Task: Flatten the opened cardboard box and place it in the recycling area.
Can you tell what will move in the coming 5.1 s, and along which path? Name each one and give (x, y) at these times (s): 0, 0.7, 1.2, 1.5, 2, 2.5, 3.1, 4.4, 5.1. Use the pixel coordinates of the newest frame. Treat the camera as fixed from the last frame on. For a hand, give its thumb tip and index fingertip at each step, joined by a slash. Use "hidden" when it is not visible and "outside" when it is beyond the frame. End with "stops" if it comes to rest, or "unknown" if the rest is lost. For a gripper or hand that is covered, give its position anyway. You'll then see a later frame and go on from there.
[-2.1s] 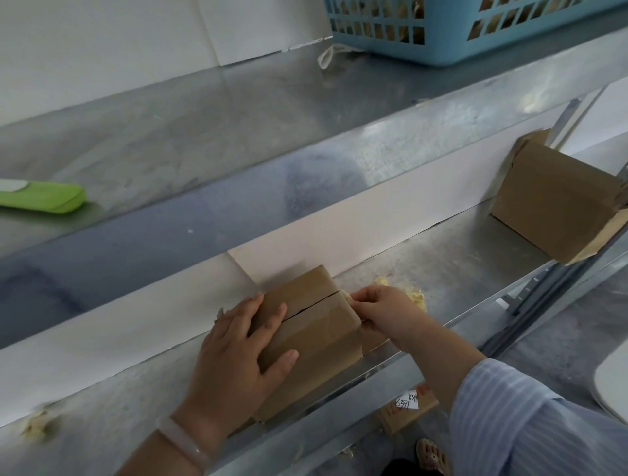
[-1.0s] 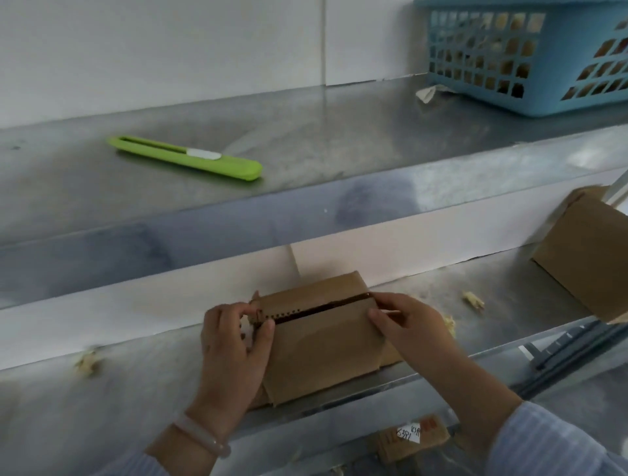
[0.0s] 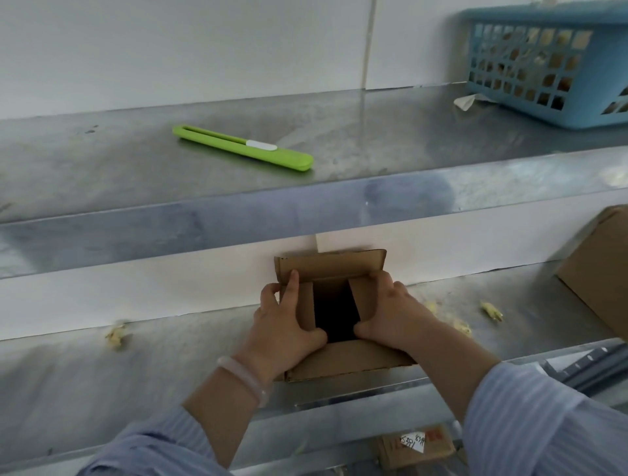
brown cardboard box with white shipping label: (339, 316) (360, 360) (322, 369) (323, 368) (315, 369) (314, 368) (318, 366) outside outside
left hand: (325, 326)/(293, 267) (261, 410)/(317, 369) (315, 392)/(301, 340) (315, 394)/(296, 325) (317, 379)/(300, 324) (321, 391)/(295, 337) (305, 372)/(278, 337) outside outside
right hand: (351, 327)/(371, 274) (403, 321)/(397, 328) (369, 363)/(379, 339) (359, 356)/(362, 303) (325, 355)/(333, 308) (326, 373)/(339, 328) (346, 362)/(354, 318) outside/(0, 455) outside

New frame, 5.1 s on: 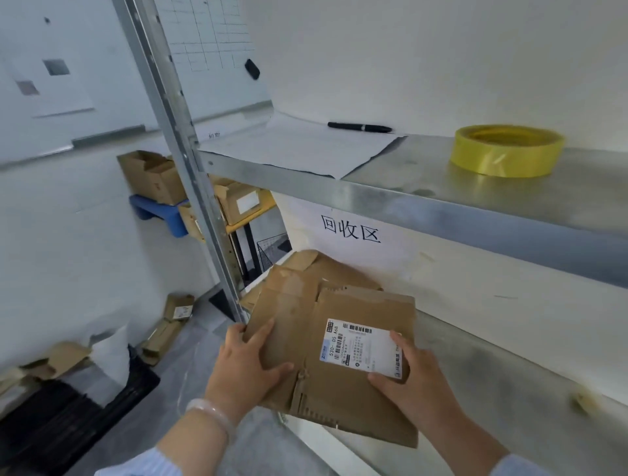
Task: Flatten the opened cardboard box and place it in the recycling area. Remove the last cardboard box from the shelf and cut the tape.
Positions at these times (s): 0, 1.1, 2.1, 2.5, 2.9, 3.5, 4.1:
brown cardboard box with white shipping label: (332, 351) (309, 300) hidden hidden hidden hidden hidden
left hand: (293, 360)/(269, 315) (285, 297)/(285, 272) outside unknown
right hand: (369, 373)/(393, 329) (325, 318)/(358, 301) outside unknown

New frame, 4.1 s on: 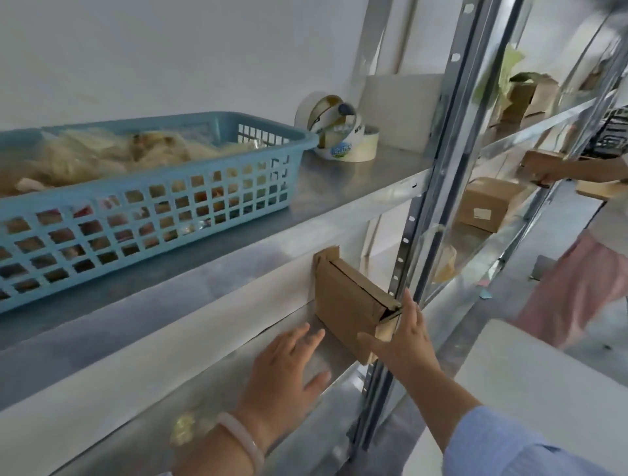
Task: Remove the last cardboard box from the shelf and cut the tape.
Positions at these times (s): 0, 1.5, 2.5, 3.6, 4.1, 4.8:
small cardboard box with black handwriting on its label: (353, 306) (222, 387) (154, 445) (174, 432) stops
left hand: (327, 370)/(322, 328) (117, 404)/(75, 413) outside outside outside outside
right hand: (361, 334)/(408, 287) (263, 396)/(250, 348) (180, 451)/(170, 409) (139, 470)/(116, 440) (139, 474)/(117, 439) outside/(117, 439)

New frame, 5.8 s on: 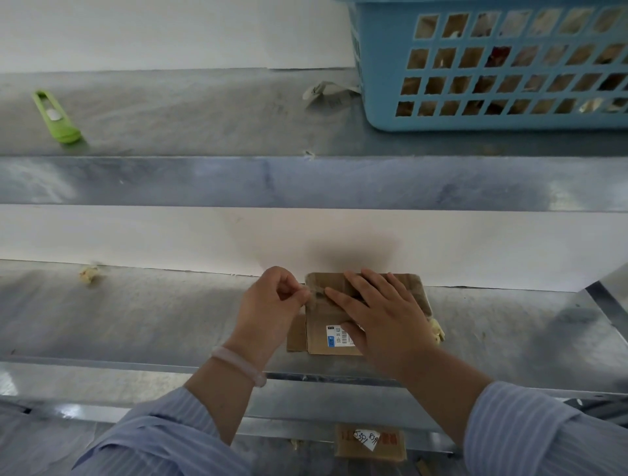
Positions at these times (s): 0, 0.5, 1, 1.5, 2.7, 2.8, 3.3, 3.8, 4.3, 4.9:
small cardboard box with black handwriting on its label: (363, 314) (362, 320) (361, 324) (360, 327) (357, 321) stops
strip of clear packing tape: (310, 294) (309, 311) (308, 315) (306, 323) (308, 310) (307, 309) (304, 305) (317, 299) (320, 292) (315, 290)
left hand: (307, 290)/(296, 285) (304, 284)/(310, 283) (305, 301)/(317, 309) (303, 310)/(308, 311) (297, 299)/(306, 303) (297, 299)/(305, 312) (293, 303)/(296, 310) (318, 288)/(317, 292) (300, 290)/(311, 279) (304, 295)/(316, 290)
right hand: (346, 320)/(335, 290) (347, 334)/(333, 304) (348, 338)/(331, 308) (349, 344)/(330, 311) (344, 334)/(328, 300) (344, 334)/(328, 300) (343, 334)/(327, 301) (335, 313)/(325, 299) (314, 293)/(320, 290) (310, 290)/(314, 282)

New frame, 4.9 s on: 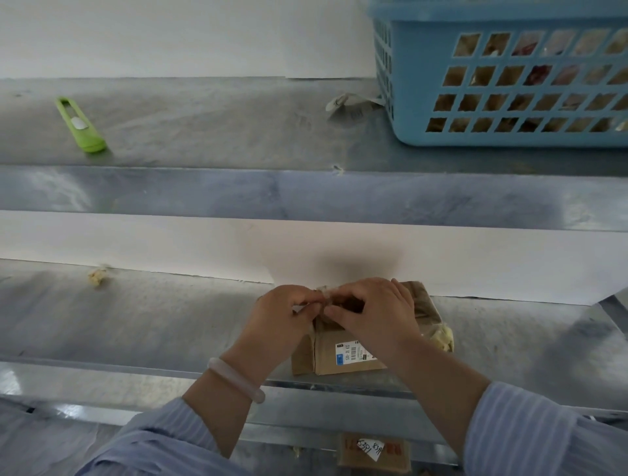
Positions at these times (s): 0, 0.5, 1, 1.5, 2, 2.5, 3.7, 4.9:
small cardboard box with black handwriting on its label: (369, 330) (369, 329) (365, 333) (366, 333) (370, 334) (366, 336) (374, 334) (389, 333)
strip of clear packing tape: (325, 297) (330, 302) (363, 288) (398, 284) (388, 293) (370, 315) (387, 315) (426, 302)
left hand: (316, 303)/(328, 299) (319, 316)/(320, 288) (317, 313)/(319, 294) (316, 316)/(331, 307) (329, 319)/(352, 310) (352, 315)/(352, 315) (365, 310)/(362, 300) (372, 308)/(378, 293)
right hand: (323, 299)/(326, 291) (334, 296)/(339, 302) (371, 280)/(367, 280) (413, 268)/(404, 266) (399, 283)/(394, 267) (361, 314)/(375, 319) (383, 315)/(381, 309) (421, 311)/(428, 296)

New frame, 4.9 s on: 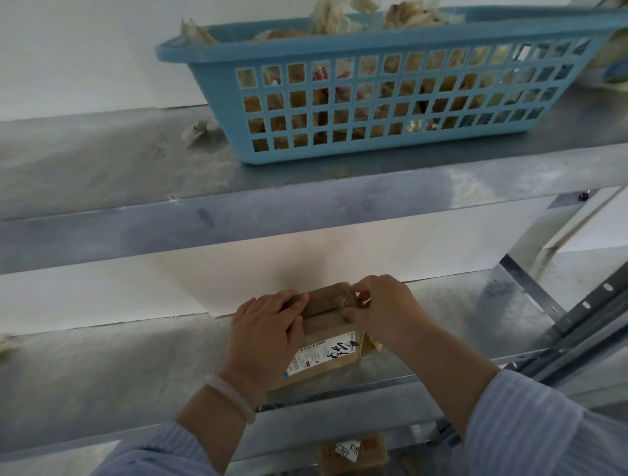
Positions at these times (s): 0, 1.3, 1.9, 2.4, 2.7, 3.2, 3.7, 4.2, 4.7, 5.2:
strip of clear packing tape: (346, 298) (369, 297) (368, 293) (360, 295) (367, 296) (373, 290) (371, 290) (379, 297) hidden hidden
left hand: (296, 316)/(303, 300) (303, 318)/(302, 302) (306, 316)/(300, 302) (304, 314)/(299, 301) (305, 313)/(299, 300) (330, 327)/(312, 306) (331, 325)/(313, 304) (313, 323)/(310, 297) (313, 319)/(314, 294) (312, 316)/(311, 293)
right hand: (343, 307)/(349, 291) (355, 306)/(378, 312) (363, 297)/(381, 302) (367, 294)/(374, 308) (369, 298)/(370, 306) (375, 297)/(385, 309) (378, 303)/(383, 308) (383, 289)/(393, 299) (342, 291)/(339, 291) (353, 283)/(350, 286)

